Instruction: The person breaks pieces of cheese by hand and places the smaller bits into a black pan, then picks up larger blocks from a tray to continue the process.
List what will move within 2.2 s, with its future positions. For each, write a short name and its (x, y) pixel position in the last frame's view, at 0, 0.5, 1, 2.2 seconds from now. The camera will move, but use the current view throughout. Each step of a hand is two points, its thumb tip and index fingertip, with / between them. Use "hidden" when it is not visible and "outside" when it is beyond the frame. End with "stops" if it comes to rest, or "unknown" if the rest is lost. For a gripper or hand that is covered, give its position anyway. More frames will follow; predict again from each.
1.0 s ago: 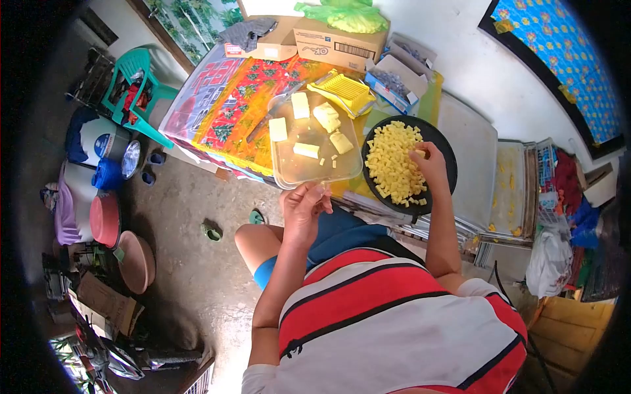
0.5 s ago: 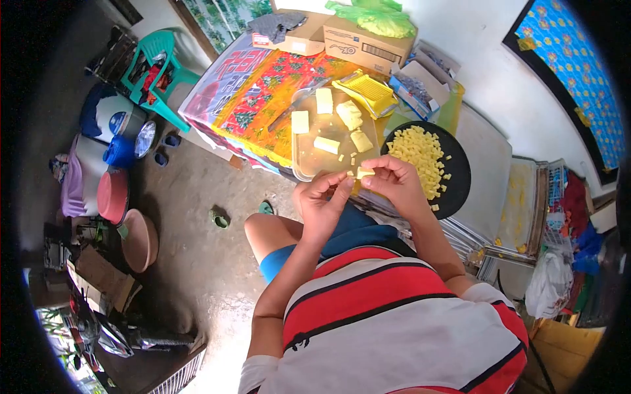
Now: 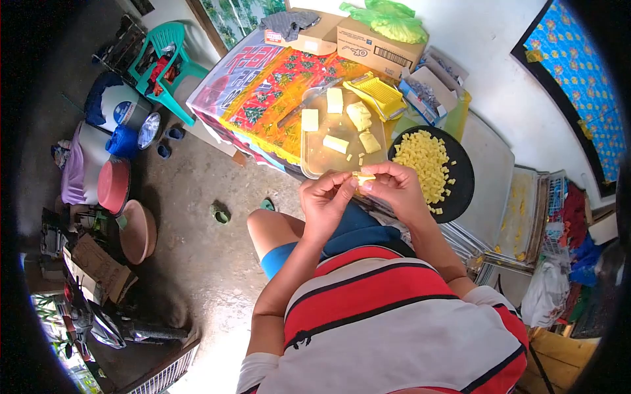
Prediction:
small yellow cheese piece: (365, 178) (363, 178) (363, 178) (398, 162)
right hand: (367, 187)/(363, 172) (364, 184)/(362, 169) (369, 180)/(361, 169) (397, 170)/(393, 159)

